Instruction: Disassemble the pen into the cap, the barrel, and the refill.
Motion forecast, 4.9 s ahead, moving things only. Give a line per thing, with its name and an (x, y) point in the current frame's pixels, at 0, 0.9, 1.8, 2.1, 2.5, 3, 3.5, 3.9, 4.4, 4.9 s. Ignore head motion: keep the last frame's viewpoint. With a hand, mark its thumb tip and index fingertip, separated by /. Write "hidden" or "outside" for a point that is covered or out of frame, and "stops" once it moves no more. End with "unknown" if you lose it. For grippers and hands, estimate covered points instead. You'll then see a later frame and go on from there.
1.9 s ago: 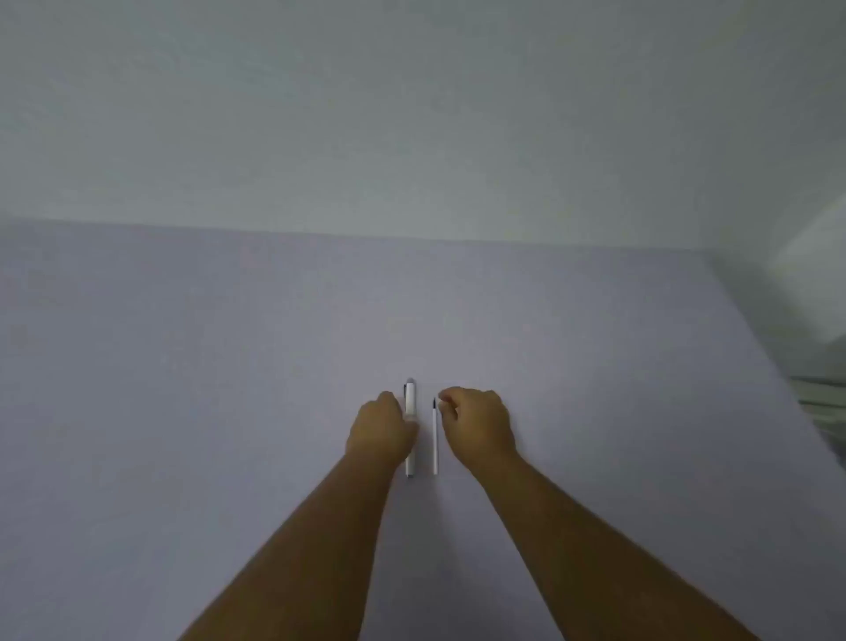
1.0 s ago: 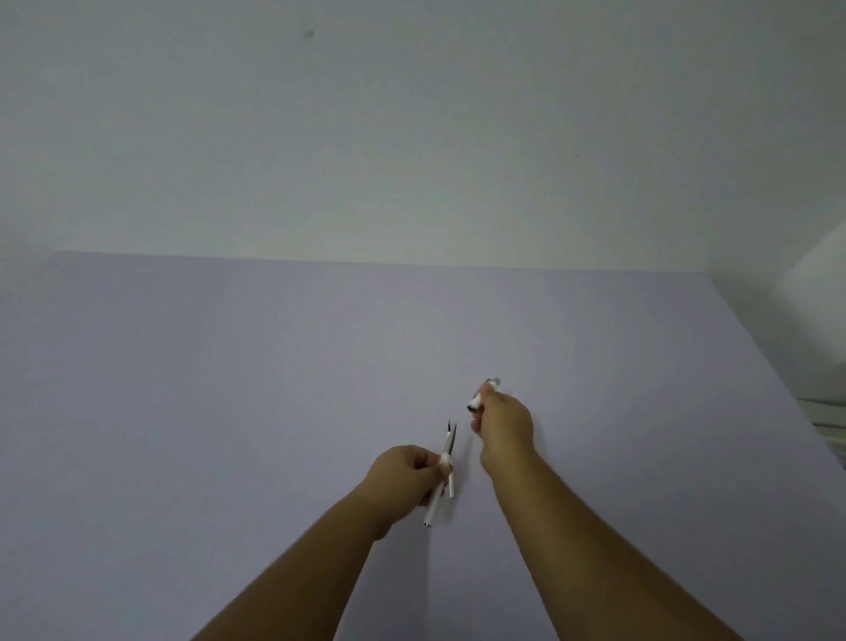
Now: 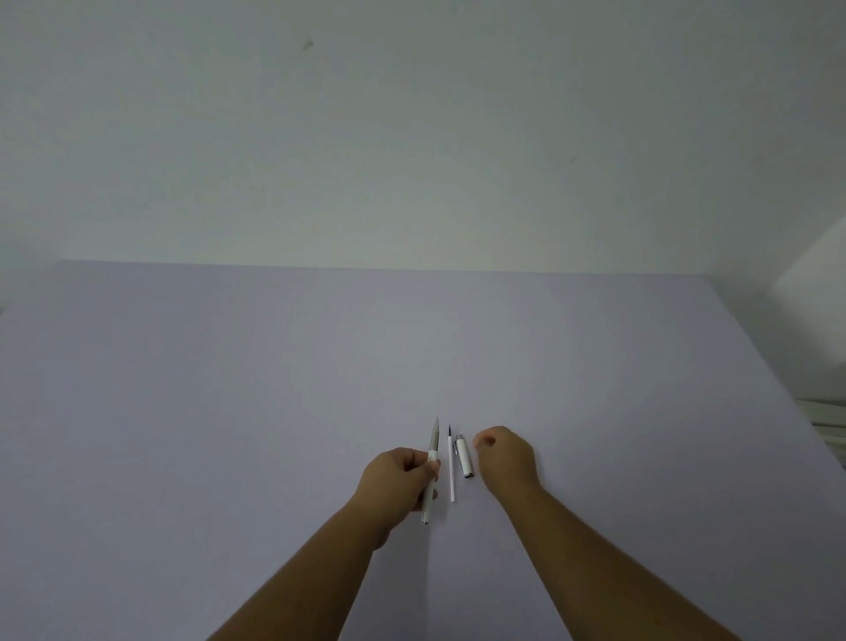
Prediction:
white pen barrel: (430, 488) (438, 483) (440, 487) (441, 486) (444, 485) (448, 481) (449, 482) (452, 484) (451, 488) (440, 462)
silver pen tip section: (435, 435) (457, 430) (464, 433) (466, 432) (472, 434) (473, 429) (473, 429) (480, 432) (479, 419) (486, 426)
left hand: (431, 457)/(436, 469) (447, 450)/(454, 467) (455, 450)/(457, 468) (456, 448)/(459, 467) (458, 448)/(462, 468) (459, 446)/(467, 462) (459, 453)/(470, 447) (459, 457)/(470, 449) (453, 461)/(473, 443) (440, 437)/(447, 422)
right hand: (484, 435)/(477, 444) (447, 424)/(440, 419) (449, 430)/(445, 423) (453, 427)/(448, 421) (453, 418)/(454, 418) (466, 421)/(454, 409) (465, 411)/(457, 401) (461, 415)/(462, 402) (481, 404)/(469, 373) (487, 423)/(478, 409)

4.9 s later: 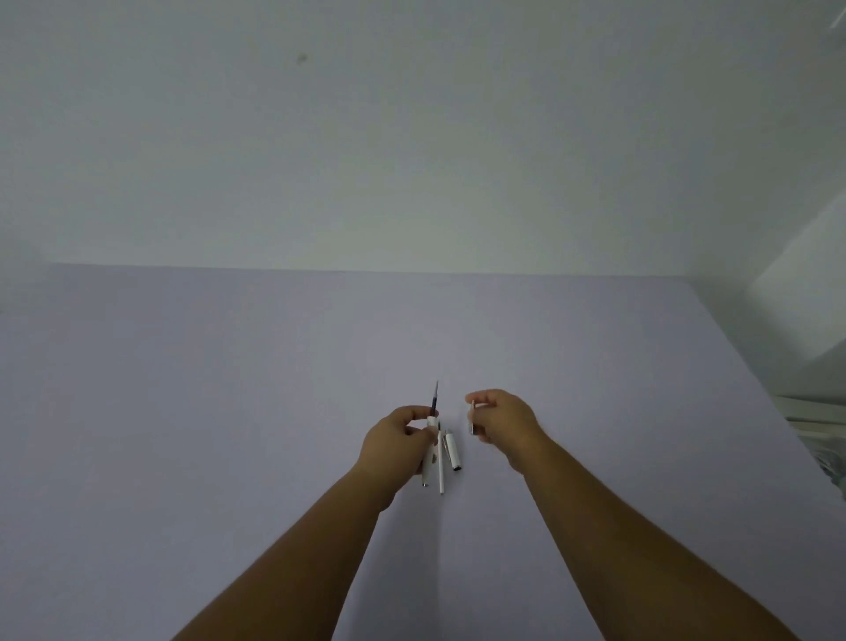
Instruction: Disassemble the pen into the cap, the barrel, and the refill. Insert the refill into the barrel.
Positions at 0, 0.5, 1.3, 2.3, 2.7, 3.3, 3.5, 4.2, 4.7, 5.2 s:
white pen barrel: (428, 453) (426, 468) (441, 461) (415, 470) (411, 467) (403, 450) (410, 445) (426, 456) stops
silver pen tip section: (472, 418) (467, 443) (458, 441) (458, 441) (458, 441) (458, 441) (458, 441) (458, 441) (461, 442) (464, 389)
clear refill with dark ink: (435, 400) (430, 421) (448, 411) (484, 458) stops
white refill with black tip: (440, 459) (440, 459) (440, 459) (440, 459) (443, 466) (434, 406) (445, 405) (437, 427) (430, 430) (438, 432)
left hand: (428, 429)/(436, 415) (428, 445)/(431, 432) (445, 436)/(450, 423) (422, 445)/(416, 444) (417, 442)/(411, 439) (408, 445)/(408, 439) (415, 441)/(415, 435) (433, 438)/(437, 422) (427, 442)/(431, 428) (433, 441)/(436, 430)
right hand: (474, 416)/(466, 403) (470, 444)/(467, 441) (442, 399)/(444, 404) (476, 434)/(485, 442) (438, 413)/(450, 418) (452, 372)/(448, 386) (466, 373)/(460, 383) (476, 415)/(478, 430) (464, 431)/(473, 443) (466, 388)/(459, 400)

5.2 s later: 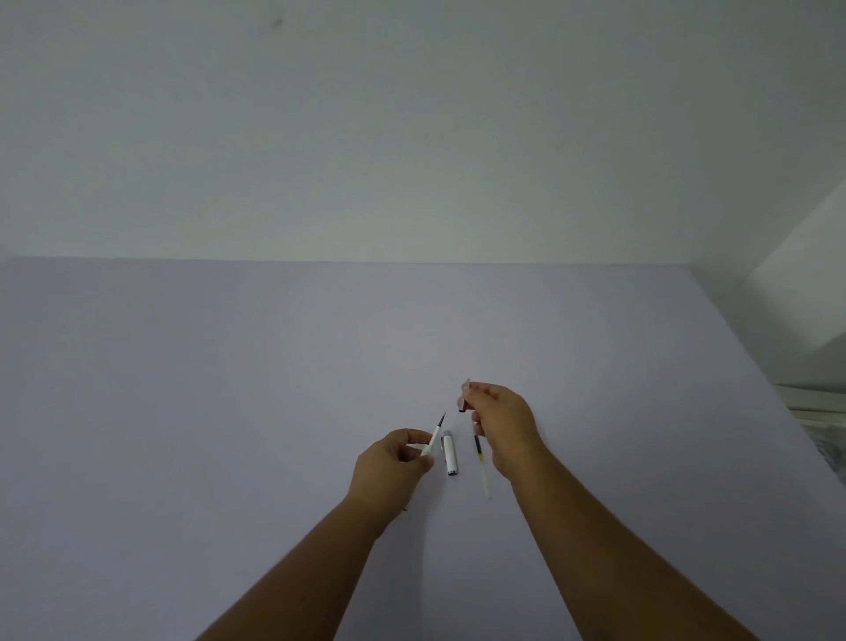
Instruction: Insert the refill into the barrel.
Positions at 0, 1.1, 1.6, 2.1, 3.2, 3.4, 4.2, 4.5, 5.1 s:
white pen barrel: (420, 467) (449, 452) (447, 436) (450, 443) (453, 449) (449, 446) (461, 442) (463, 445) (448, 466)
silver pen tip section: (464, 395) (476, 443) (475, 432) (478, 439) (484, 443) (480, 441) (494, 436) (496, 437) (481, 424)
left hand: (430, 448)/(433, 436) (456, 447)/(450, 439) (451, 436)/(450, 426) (453, 444)/(449, 435) (456, 447)/(448, 436) (454, 446)/(448, 436) (467, 444)/(461, 432) (467, 446)/(460, 435) (463, 453)/(461, 447)
right hand: (464, 390)/(457, 402) (448, 414)/(471, 434) (458, 398)/(455, 410) (450, 406)/(462, 429) (451, 418)/(462, 441) (456, 416)/(455, 427) (465, 404)/(472, 429) (463, 408)/(472, 429) (455, 405)/(462, 416)

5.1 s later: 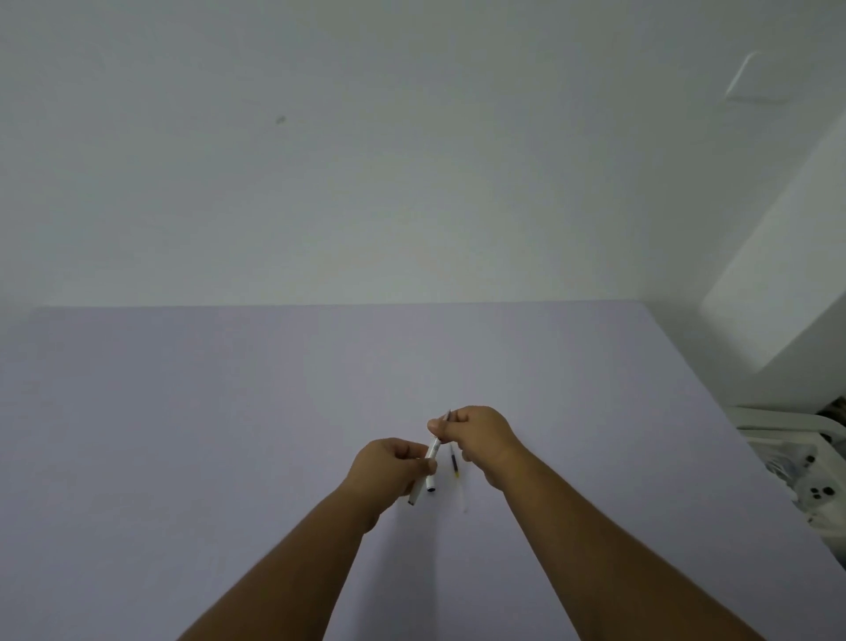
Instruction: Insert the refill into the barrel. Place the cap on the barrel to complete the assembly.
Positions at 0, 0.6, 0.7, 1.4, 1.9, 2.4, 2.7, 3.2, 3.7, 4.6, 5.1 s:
white pen barrel: (423, 474) (400, 470) (400, 470) (412, 475) (423, 475) (427, 480) (425, 479) (423, 479) (428, 477) (433, 497) (431, 495)
white pen cap with clip: (431, 480) (429, 474) (429, 475) (437, 403) (443, 415) (442, 423) (439, 423) (436, 423) (428, 426) (431, 449) (425, 449)
silver pen tip section: (443, 427) (408, 425) (408, 425) (426, 431) (435, 436) hidden hidden hidden hidden hidden hidden
left hand: (435, 462)/(434, 457) (405, 463)/(407, 463) (404, 463)/(406, 463) (418, 462)/(424, 465) (430, 461)/(435, 463) (434, 465)/(438, 466) (431, 465)/(437, 464) (428, 463)/(435, 463) (429, 461)/(434, 464) (431, 479)/(428, 481) (430, 475)/(426, 481)
right hand: (428, 420)/(434, 430) (428, 454)/(436, 453) (430, 455)/(437, 452) (438, 393)/(435, 394) (441, 406)/(437, 405) (437, 413)/(433, 420) (438, 413)/(431, 413) (433, 413)/(430, 418) (470, 449)/(462, 449) (456, 476)/(451, 473) (450, 479)/(449, 473)

